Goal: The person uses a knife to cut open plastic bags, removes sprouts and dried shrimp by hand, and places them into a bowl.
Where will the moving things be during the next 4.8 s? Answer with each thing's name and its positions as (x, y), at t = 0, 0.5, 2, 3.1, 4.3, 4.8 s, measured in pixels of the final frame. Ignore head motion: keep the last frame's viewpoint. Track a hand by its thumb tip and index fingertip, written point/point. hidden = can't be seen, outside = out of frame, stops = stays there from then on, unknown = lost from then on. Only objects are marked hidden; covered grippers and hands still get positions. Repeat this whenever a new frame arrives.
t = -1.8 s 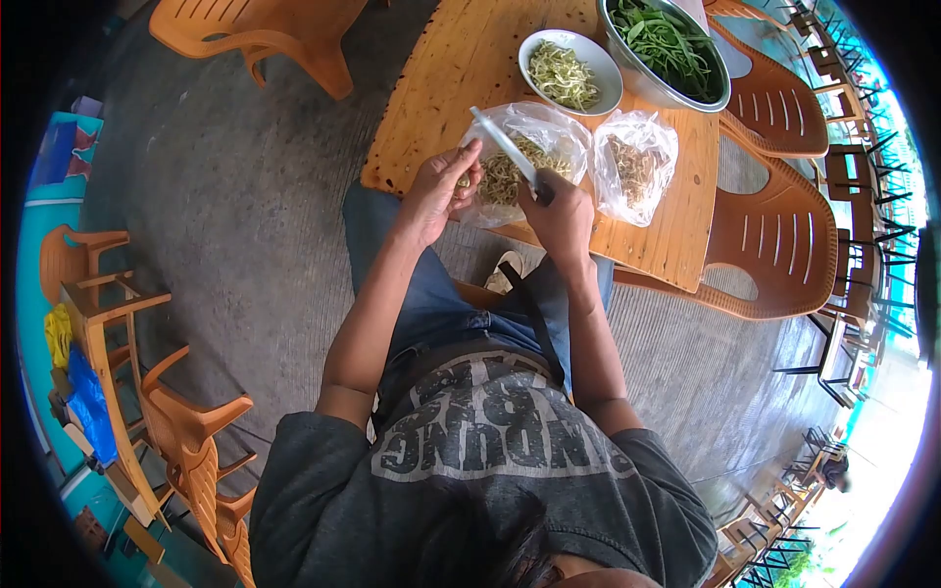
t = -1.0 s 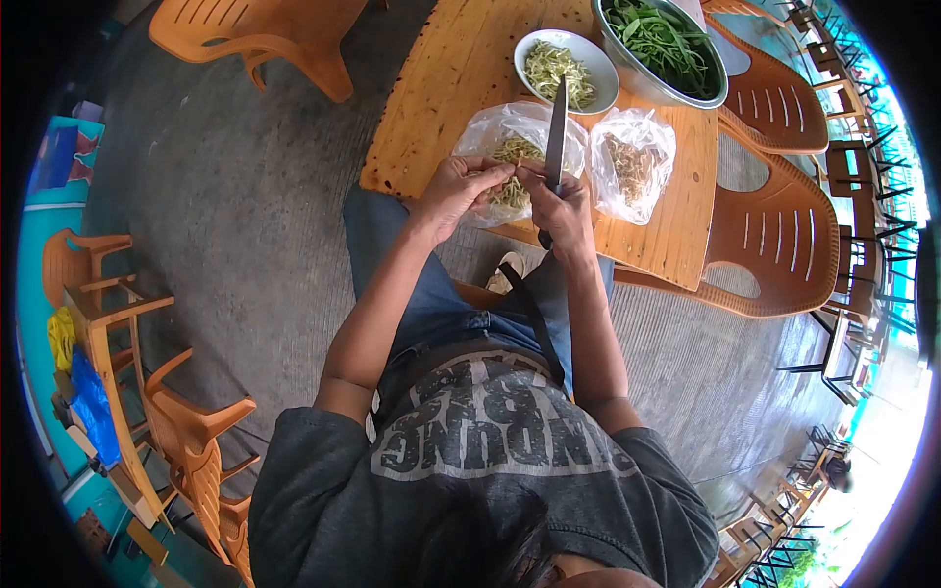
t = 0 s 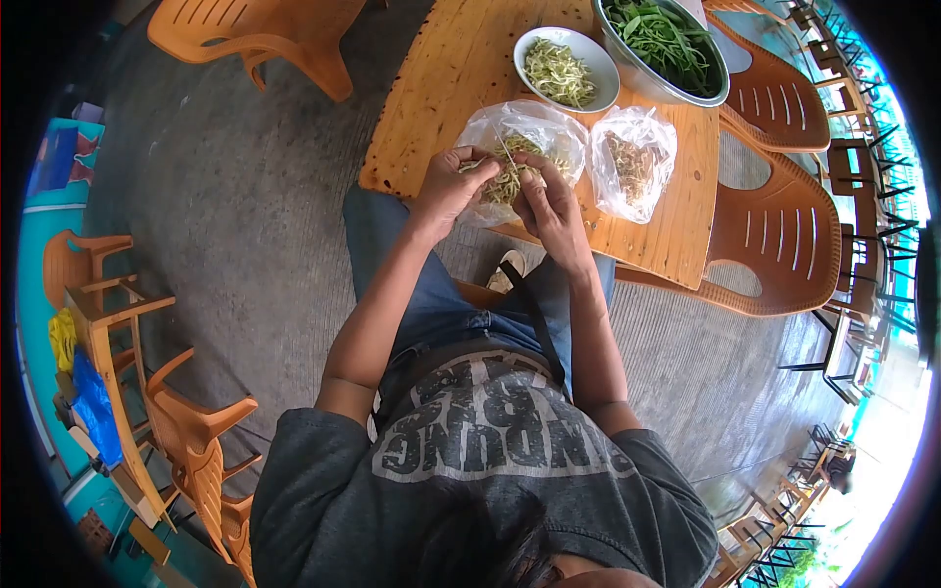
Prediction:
black-handled kitchen knife: (515, 166) (520, 156) (545, 163) (534, 151) (568, 155) (562, 153)
right hand: (525, 176)/(514, 163) (531, 166)/(519, 168) (561, 163)/(529, 160) (536, 164)/(525, 170) (540, 160)/(540, 168) (560, 156)/(532, 153)

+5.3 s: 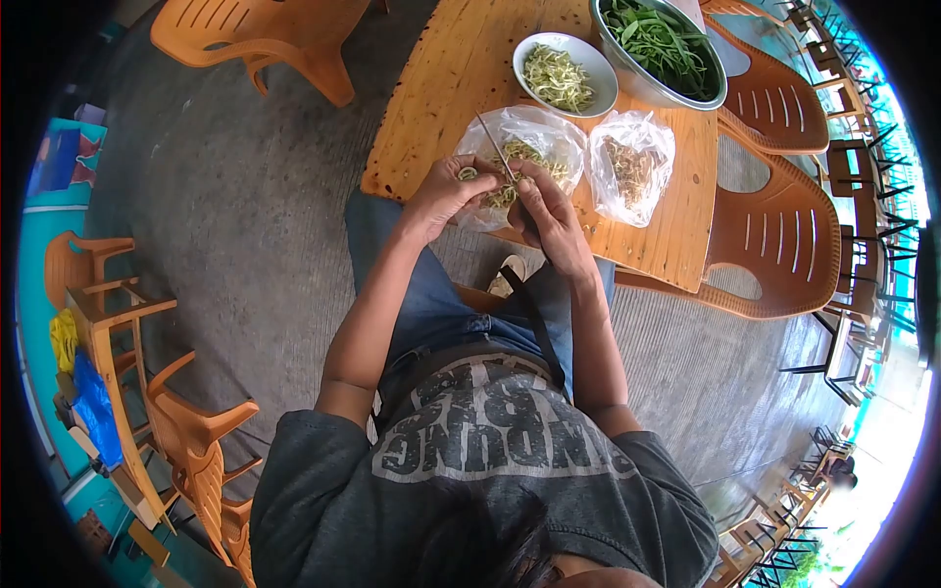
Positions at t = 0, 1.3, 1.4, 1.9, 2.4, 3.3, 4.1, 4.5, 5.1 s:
black-handled kitchen knife: (510, 173) (552, 163) (551, 174) (513, 163) (556, 153) (550, 151) (520, 174) (528, 160) (497, 165)
handful of bean sprouts: (466, 175) (466, 171) (466, 170) (457, 180) (467, 182) (487, 180) (476, 172) (422, 186) (428, 209)
left hand: (496, 178)/(499, 178) (495, 172)/(492, 178) (494, 170)/(489, 174) (473, 155)/(477, 158) (474, 158)/(487, 168) (506, 165)/(509, 165) (504, 172)/(505, 177) (429, 157)/(441, 165) (431, 182)/(444, 193)
right hand: (526, 184)/(509, 170) (532, 179)/(533, 189) (530, 184)/(538, 188) (516, 185)/(532, 191) (530, 175)/(525, 176) (552, 161)/(527, 193) (519, 169)/(515, 163) (518, 181)/(530, 175) (495, 192)/(510, 186)

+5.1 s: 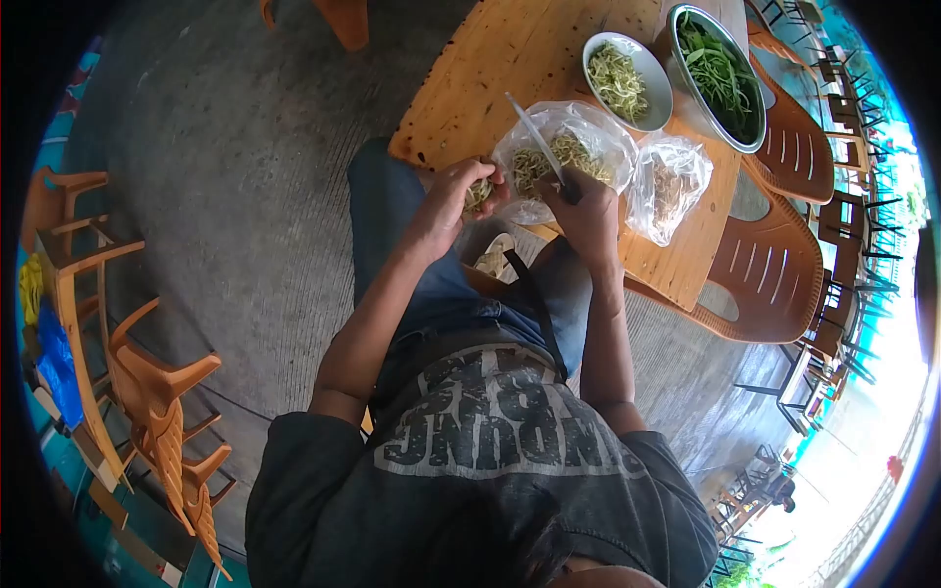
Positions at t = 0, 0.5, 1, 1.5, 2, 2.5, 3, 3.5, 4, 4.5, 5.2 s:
black-handled kitchen knife: (550, 159) (607, 159) (605, 161) (584, 170) (559, 185) (636, 181) (655, 190) (699, 211) (697, 220) (687, 221) (649, 239)
handful of bean sprouts: (476, 194) (489, 179) (507, 175) (473, 183) (486, 188) (512, 181) (562, 181) (594, 185) (615, 174) (596, 154) (614, 65)
left hand: (487, 165)/(497, 180) (529, 171)/(529, 177) (557, 172)/(558, 175) (509, 160)/(510, 161) (517, 169)/(522, 170) (550, 172)/(558, 167) (618, 177)/(619, 170) (668, 186)/(663, 189) (683, 200)/(679, 204) (686, 167)/(678, 163) (659, 47)/(670, 63)
right hand: (544, 187)/(557, 183) (576, 167)/(571, 176) (578, 168)/(570, 183) (574, 191)/(585, 186) (562, 206)/(572, 194) (607, 184)/(600, 193) (635, 180)/(626, 195) (716, 226)/(696, 196) (704, 236)/(694, 212) (681, 224)/(669, 228) (638, 250)/(648, 248)

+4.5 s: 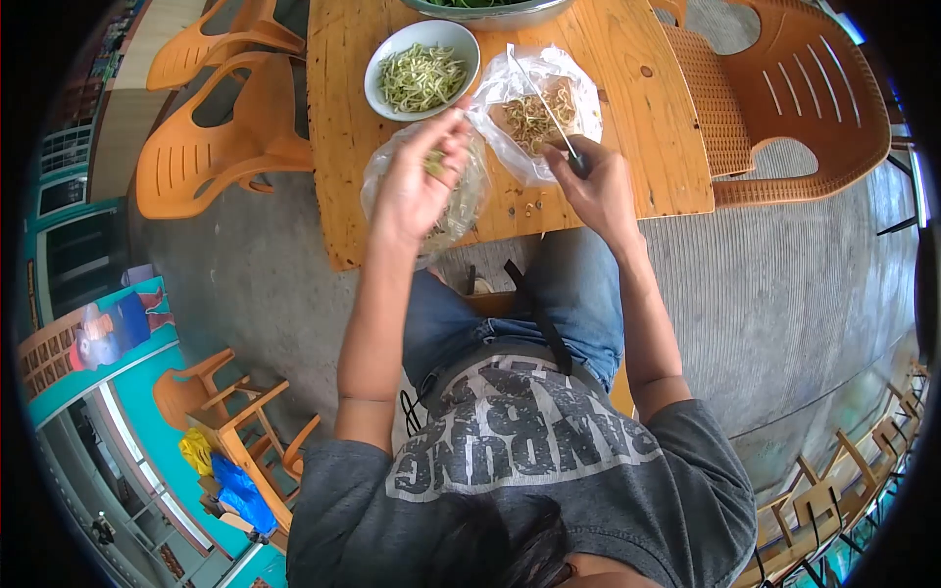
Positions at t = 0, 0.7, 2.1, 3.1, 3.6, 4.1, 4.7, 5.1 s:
black-handled kitchen knife: (563, 135) (540, 190) (534, 188) (554, 99) (631, 107) (581, 115) (571, 96) (599, 101)
handful of bean sprouts: (435, 162) (397, 71) (415, 83) stops
left hand: (450, 118)/(466, 109) (364, 46)/(400, 31) (321, 199)/(343, 173) (491, 176)/(491, 177) (516, 150)/(520, 137) (506, 128)/(528, 79) (515, 121)/(536, 90) (519, 114)/(539, 97)
right hand: (547, 150)/(557, 159) (532, 214)/(550, 199) (545, 211)/(550, 194) (568, 126)/(577, 117) (607, 136)/(604, 133) (549, 140)/(541, 89) (552, 132)/(568, 77) (572, 127)/(580, 84)

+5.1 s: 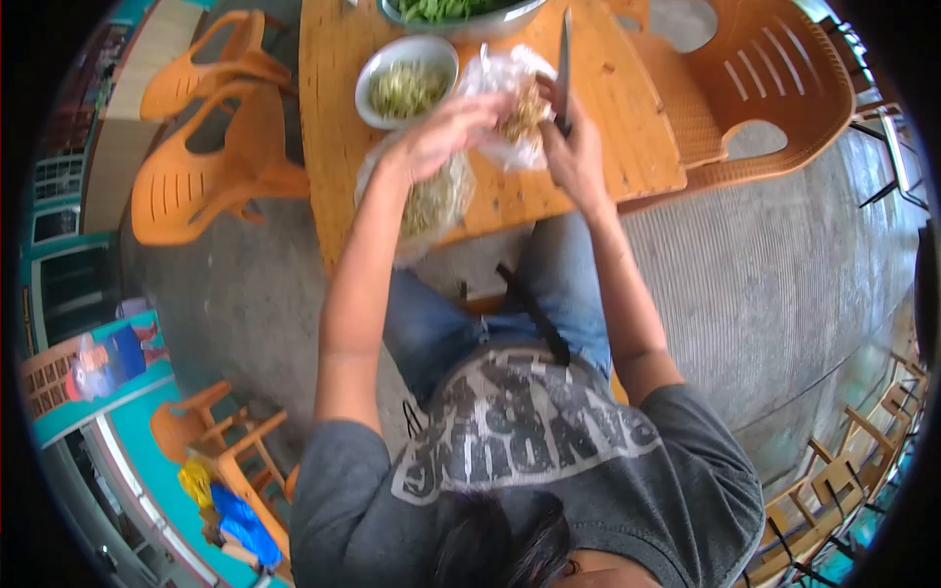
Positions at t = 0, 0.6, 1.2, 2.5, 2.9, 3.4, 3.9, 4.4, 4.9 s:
black-handled kitchen knife: (563, 88) (600, 125) (598, 144) (566, 148) (585, 141) (599, 141) (592, 147) (411, 202) (430, 191)
small pinch of bean sprouts: hidden hidden hidden hidden hidden (413, 219) (414, 228) (413, 227) (387, 224)
left hand: (494, 106)/(511, 93) (467, 137)/(445, 84) (289, 286)/(288, 275) (414, 303)/(417, 305) (305, 279)/(308, 280) (426, 219)/(416, 217) (426, 222)/(415, 226) (417, 229)/(409, 227) (390, 218)/(393, 213)
right hand: (542, 114)/(545, 75) (561, 145)/(567, 155) (576, 154)/(577, 163) (551, 147)/(566, 165) (568, 143)/(575, 159) (574, 153)/(582, 166) (571, 148)/(575, 165) (421, 231)/(416, 212) (431, 199)/(430, 199)

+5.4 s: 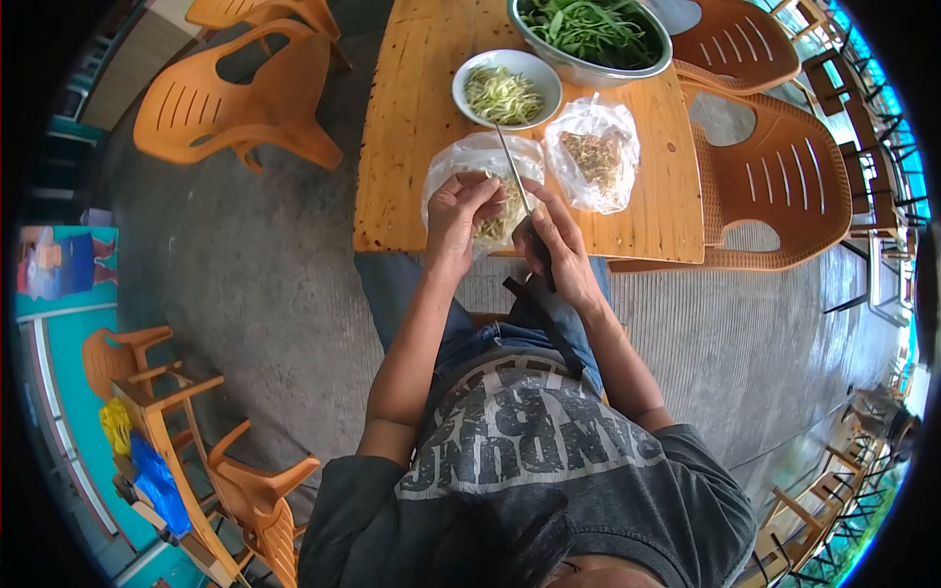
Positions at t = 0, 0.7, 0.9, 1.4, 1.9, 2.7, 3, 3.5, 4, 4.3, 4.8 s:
black-handled kitchen knife: (525, 203) (602, 178) (600, 180) (624, 163) (581, 166) (497, 194) (507, 188) (501, 180) (471, 211) (486, 205) (613, 148)
small pinch of bean sprouts: (491, 188) (581, 172) (581, 168) (570, 183) (445, 224) (471, 201) (475, 199) (467, 200) (466, 214) (469, 218) (429, 225)
left hand: (493, 182)/(490, 179) (588, 171)/(579, 163) (586, 173)/(577, 162) (578, 191)/(572, 178) (456, 219)/(455, 214) (477, 202)/(479, 198) (479, 202)/(481, 191) (473, 200)/(475, 197) (468, 213)/(468, 213) (470, 222)/(472, 219) (427, 216)/(435, 220)
right hand: (538, 210)/(525, 184) (615, 196)/(600, 171) (610, 194)/(599, 172) (616, 170)/(607, 168) (561, 169)/(566, 164) (489, 212)/(495, 205) (491, 209)/(495, 206) (497, 199)/(496, 184) (490, 223)/(483, 203) (501, 212)/(495, 197) (605, 171)/(614, 160)

